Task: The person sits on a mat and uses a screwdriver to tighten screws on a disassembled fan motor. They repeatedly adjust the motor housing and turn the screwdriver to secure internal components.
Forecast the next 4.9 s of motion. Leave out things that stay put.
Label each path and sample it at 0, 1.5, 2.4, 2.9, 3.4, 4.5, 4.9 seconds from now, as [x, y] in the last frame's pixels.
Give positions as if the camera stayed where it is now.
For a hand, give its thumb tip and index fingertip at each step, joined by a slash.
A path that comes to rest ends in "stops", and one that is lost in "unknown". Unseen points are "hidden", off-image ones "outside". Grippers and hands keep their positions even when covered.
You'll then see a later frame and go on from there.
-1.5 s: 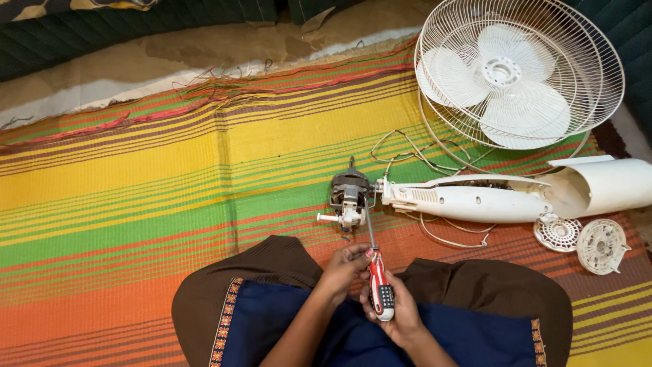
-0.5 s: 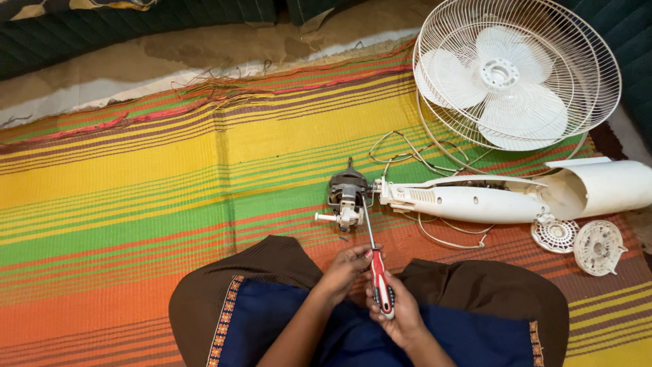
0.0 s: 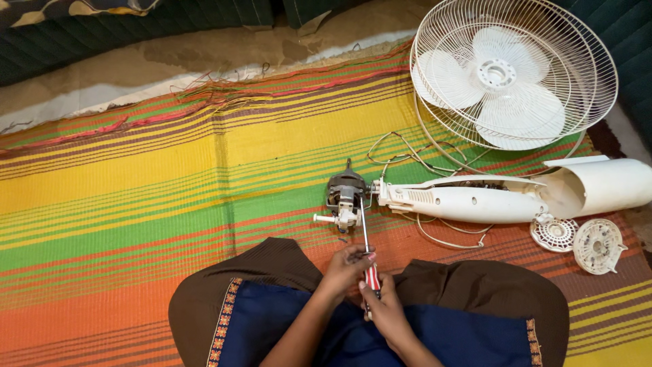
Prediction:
left hand: [374, 257]/[373, 250] [355, 252]/[366, 247] [363, 247]/[359, 235] [356, 228]/[350, 167] [360, 226]/[355, 173] [360, 229]/[348, 178] [360, 229]/[348, 177]
right hand: [363, 284]/[367, 281] [358, 281]/[351, 276] [360, 274]/[355, 280] [363, 276]/[357, 283] [364, 275]/[361, 288] [365, 285]/[369, 285] [372, 277]/[363, 277]

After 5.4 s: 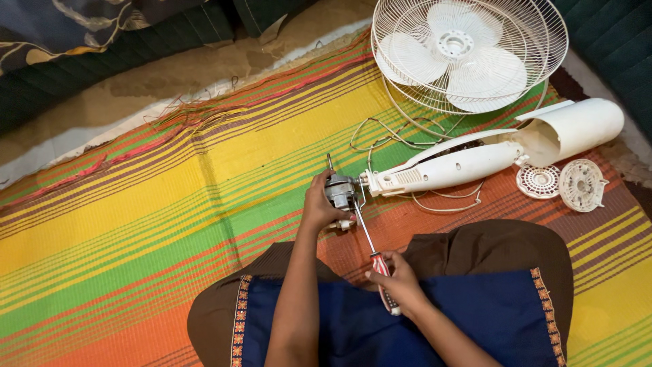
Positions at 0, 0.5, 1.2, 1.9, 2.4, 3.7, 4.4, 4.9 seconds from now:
screwdriver with stars-and-stripes handle: [379, 264] [378, 262] [384, 264] [380, 263] [384, 262] [390, 253] [356, 263] [367, 270]
right hand: [369, 273]/[377, 260] [370, 269]/[370, 259] [369, 269]/[379, 256] [388, 274]/[382, 273] [383, 284]/[391, 257] [400, 272]/[399, 245] [369, 284]/[371, 277] [363, 303]/[375, 301]

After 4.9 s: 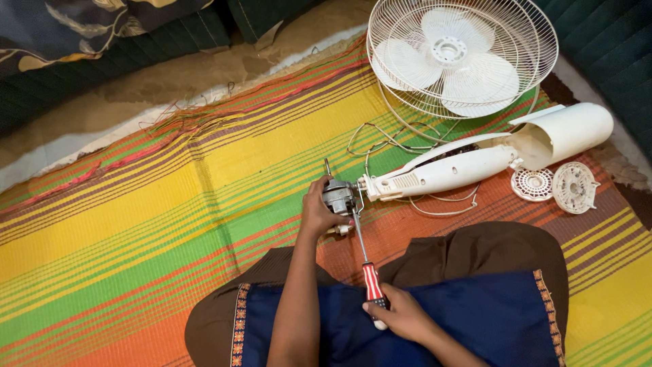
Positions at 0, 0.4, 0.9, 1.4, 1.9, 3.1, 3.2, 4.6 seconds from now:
screwdriver with stars-and-stripes handle: [370, 273] [370, 273] [373, 270] [390, 263] [393, 253] [399, 265] [400, 262] [408, 266]
metal fan motor with attached white stand: [338, 199] [338, 198] [337, 199] [338, 199] [337, 201] [349, 212] [348, 212] [344, 220]
left hand: [352, 224]/[330, 178] [353, 224]/[331, 178] [352, 225]/[329, 178] [353, 225]/[329, 179] [351, 227]/[329, 181] [365, 231]/[332, 192] [366, 232]/[332, 191] [398, 271]/[408, 253]
right hand: [366, 307]/[378, 304] [366, 305]/[378, 306] [370, 294]/[369, 290] [391, 285]/[399, 269] [401, 273]/[411, 259] [403, 288]/[401, 270] [411, 287]/[403, 272] [429, 304]/[411, 283]

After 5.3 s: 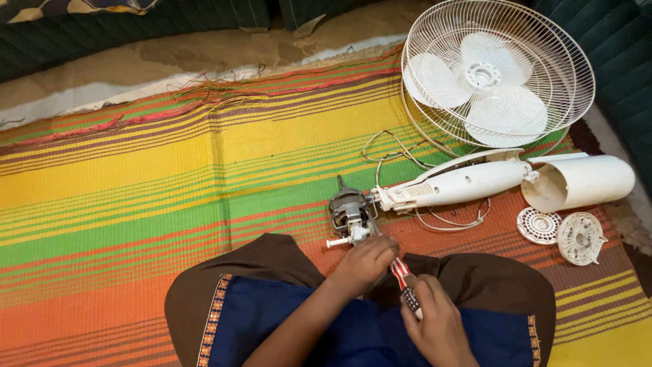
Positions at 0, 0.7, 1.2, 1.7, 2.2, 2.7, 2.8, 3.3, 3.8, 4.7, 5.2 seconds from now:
screwdriver with stars-and-stripes handle: [399, 269] [403, 272] [402, 274] [400, 274] [402, 269] [401, 272] [395, 270] [393, 270] [394, 273] [400, 292] [393, 292]
left hand: [392, 263]/[399, 250] [392, 265]/[398, 254] [393, 274]/[405, 255] [393, 262]/[396, 254] [386, 265]/[400, 251] [389, 260]/[393, 253] [390, 262]/[397, 251] [348, 213]/[342, 180] [357, 216]/[344, 183] [363, 233]/[353, 196] [361, 240]/[351, 195]
right hand: [404, 301]/[410, 279] [407, 291]/[422, 273] [405, 300]/[400, 291] [399, 293]/[408, 278] [408, 300]/[401, 297] [399, 290]/[408, 275] [397, 296]/[401, 282] [391, 296]/[396, 286] [392, 293]/[403, 269] [400, 310]/[401, 297] [398, 307]/[393, 298]

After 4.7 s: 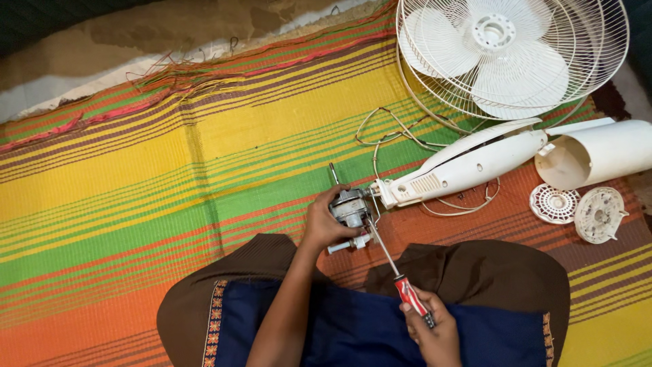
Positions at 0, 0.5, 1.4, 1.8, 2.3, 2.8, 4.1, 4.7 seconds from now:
screwdriver with stars-and-stripes handle: [402, 285] [395, 291] [396, 293] [400, 298] [435, 265] [425, 246] [408, 245] [408, 245]
metal fan motor with attached white stand: [349, 210] [350, 213] [349, 219] [351, 220] [355, 201] [365, 210] [361, 229] [361, 241]
left hand: [362, 230]/[348, 188] [359, 236]/[346, 189] [357, 238]/[355, 196] [358, 239]/[357, 197] [360, 222]/[371, 200] [371, 230]/[376, 217] [360, 252]/[344, 211] [365, 267]/[333, 213]
right hand: [403, 306]/[404, 289] [401, 305]/[396, 292] [393, 310]/[402, 292] [394, 310]/[404, 296] [451, 274]/[443, 250] [412, 239]/[410, 230] [377, 247]/[370, 203] [382, 251]/[366, 207]

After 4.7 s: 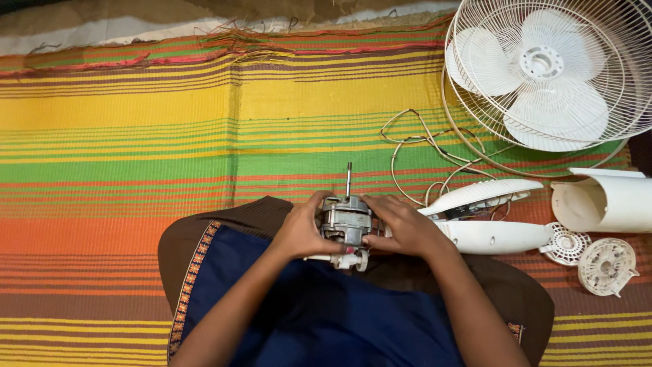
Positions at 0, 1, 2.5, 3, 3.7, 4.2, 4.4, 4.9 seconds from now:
screwdriver with stars-and-stripes handle: [389, 237] [389, 237] [389, 237] [393, 236] [357, 139] [362, 127] [358, 125] [356, 132]
metal fan motor with attached white stand: [346, 222] [343, 209] [342, 183] [340, 188] [338, 192] stops
left hand: [345, 250]/[331, 194] [343, 200]/[339, 186] [330, 187]/[324, 162] [338, 198]/[333, 162] [341, 210]/[334, 166] [338, 217]/[332, 167] stops
right hand: [366, 242]/[363, 196] [360, 195]/[358, 187] [382, 217]/[398, 206] [412, 251]/[424, 233] [406, 192]/[447, 157] [404, 183]/[439, 159] [402, 181]/[434, 155] [402, 193]/[426, 168]

